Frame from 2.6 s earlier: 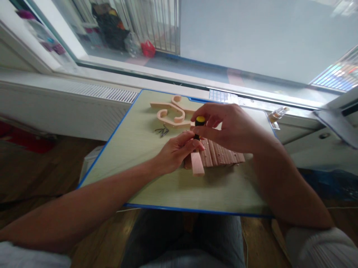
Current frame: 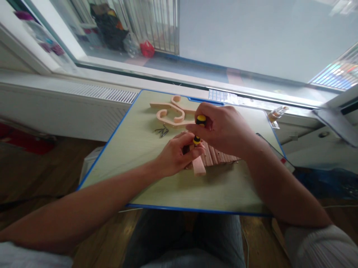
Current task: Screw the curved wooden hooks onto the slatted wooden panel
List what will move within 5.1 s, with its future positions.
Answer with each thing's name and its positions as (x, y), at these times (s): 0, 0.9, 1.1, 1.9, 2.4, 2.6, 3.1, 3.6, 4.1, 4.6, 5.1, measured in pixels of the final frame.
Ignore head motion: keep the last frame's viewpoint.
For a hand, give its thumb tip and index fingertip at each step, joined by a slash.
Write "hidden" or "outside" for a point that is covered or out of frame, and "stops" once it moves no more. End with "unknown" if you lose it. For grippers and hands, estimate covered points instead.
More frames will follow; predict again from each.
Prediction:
left hand: (203, 150)/(201, 147) (201, 171)/(204, 145) (202, 170)/(201, 148) (201, 149)/(203, 143) (202, 145)/(201, 142) (202, 147)/(202, 145) (203, 154)/(197, 145) (190, 156)/(201, 143) (194, 151)/(199, 145) (201, 148)/(201, 145) (201, 148)/(201, 145)
right hand: (190, 126)/(198, 126) (198, 133)/(203, 129) (191, 129)/(207, 129) (193, 129)/(203, 126) (199, 128)/(195, 123) (200, 128)/(200, 126) (192, 129)/(202, 127) (201, 136)/(200, 133) (192, 129)/(208, 134) (200, 131)/(198, 126) (192, 127)/(204, 126)

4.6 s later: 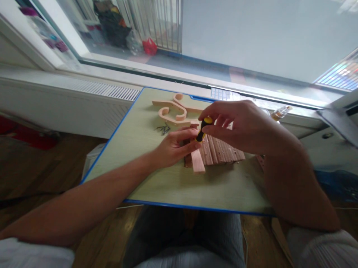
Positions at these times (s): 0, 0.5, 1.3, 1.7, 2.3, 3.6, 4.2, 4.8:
yellow and black screwdriver: (202, 131) (202, 131) (201, 129) (203, 131) (202, 132) (201, 134) (200, 137) (225, 124)
slatted wooden panel: (214, 150) (214, 150) (214, 151) (214, 151) (214, 151) (214, 155) (214, 157) (212, 147)
left hand: (203, 146)/(203, 143) (203, 146)/(203, 143) (203, 145)/(203, 144) (203, 146)/(202, 145) (203, 146)/(204, 144) (203, 153)/(198, 148) (203, 154)/(201, 143) (177, 123)/(176, 121)
right hand: (203, 129)/(200, 123) (194, 125)/(206, 124) (197, 128)/(199, 123) (197, 127)/(211, 127) (201, 129)/(205, 127) (196, 127)/(210, 127) (194, 126)/(210, 133) (217, 118)/(229, 126)

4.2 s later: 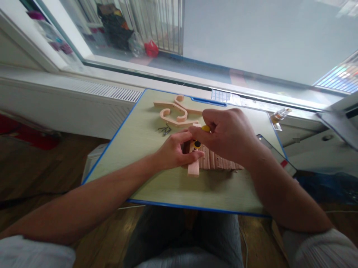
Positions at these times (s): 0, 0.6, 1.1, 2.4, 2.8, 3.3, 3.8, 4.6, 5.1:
yellow and black screwdriver: (200, 138) (225, 126) (238, 134) (259, 145) (233, 157) (222, 158) (222, 160) (266, 133) (252, 127)
curved wooden hook: (194, 154) (193, 150) (193, 150) (193, 150) (195, 147) (193, 142) (193, 140) (204, 145) (204, 145)
curved wooden hook: (176, 123) (176, 123) (174, 124) (225, 138) (217, 145) (210, 144) (208, 146) stops
slatted wooden panel: (214, 158) (213, 150) stops
left hand: (203, 155)/(201, 144) (178, 124)/(177, 122) (169, 112)/(162, 114) (205, 127)/(205, 114) (194, 128)/(196, 125) (193, 126)/(196, 123) (194, 126)/(196, 122) (165, 128)/(166, 127) (171, 130)/(169, 132)
right hand: (194, 128)/(210, 135) (217, 120)/(229, 128) (235, 123)/(240, 134) (233, 154)/(240, 148) (224, 162)/(223, 156) (219, 160)/(211, 153) (218, 161)/(209, 155) (249, 121)/(242, 132) (253, 105)/(237, 126)

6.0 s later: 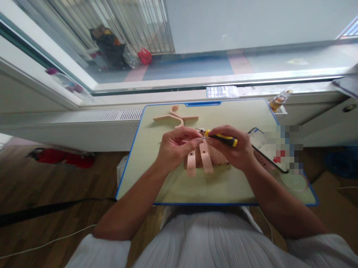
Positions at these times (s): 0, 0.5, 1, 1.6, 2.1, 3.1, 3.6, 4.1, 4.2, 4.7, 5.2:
yellow and black screwdriver: (219, 138) (220, 139) (223, 135) (216, 136) (214, 135) (213, 134) (217, 129) (222, 123) (222, 123) (221, 119) (207, 128)
left hand: (203, 141)/(200, 138) (205, 142)/(206, 140) (206, 142)/(206, 141) (200, 142)/(203, 143) (200, 143)/(203, 141) (200, 143)/(203, 141) (201, 142)/(203, 143) (202, 142)/(202, 140) (202, 142)/(202, 139) (181, 107)/(180, 107) (195, 141)/(198, 124)

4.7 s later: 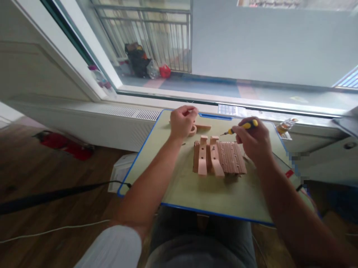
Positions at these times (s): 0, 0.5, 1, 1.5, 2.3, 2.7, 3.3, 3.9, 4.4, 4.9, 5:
yellow and black screwdriver: (239, 128) (226, 133) (232, 133) (227, 135) (225, 135) (224, 135) (220, 135) stops
left hand: (203, 113)/(201, 113) (210, 144)/(214, 130) (211, 151)/(210, 148) (214, 148)/(214, 147) stops
right hand: (231, 128)/(240, 127) (225, 135)/(225, 133) (231, 136)/(231, 133) (228, 138)/(226, 136) (227, 138)/(223, 135) (229, 140)/(222, 137) (223, 139)/(216, 133) (216, 135)/(219, 133) (219, 137)/(216, 134) (223, 142)/(215, 136) (221, 141)/(214, 134)

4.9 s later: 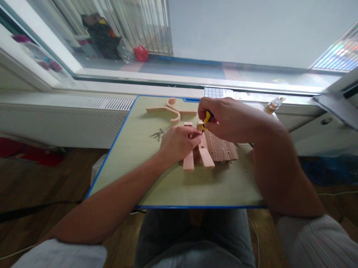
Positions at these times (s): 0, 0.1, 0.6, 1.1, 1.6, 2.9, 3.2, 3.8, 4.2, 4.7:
right hand: (210, 127)/(200, 121) (208, 125)/(199, 119) (207, 127)/(202, 121) (205, 123)/(206, 117) (210, 124)/(208, 120) (209, 126)/(203, 121) (212, 124)/(203, 120) (210, 127)/(204, 120) (209, 123)/(200, 115) (206, 125)/(203, 117)

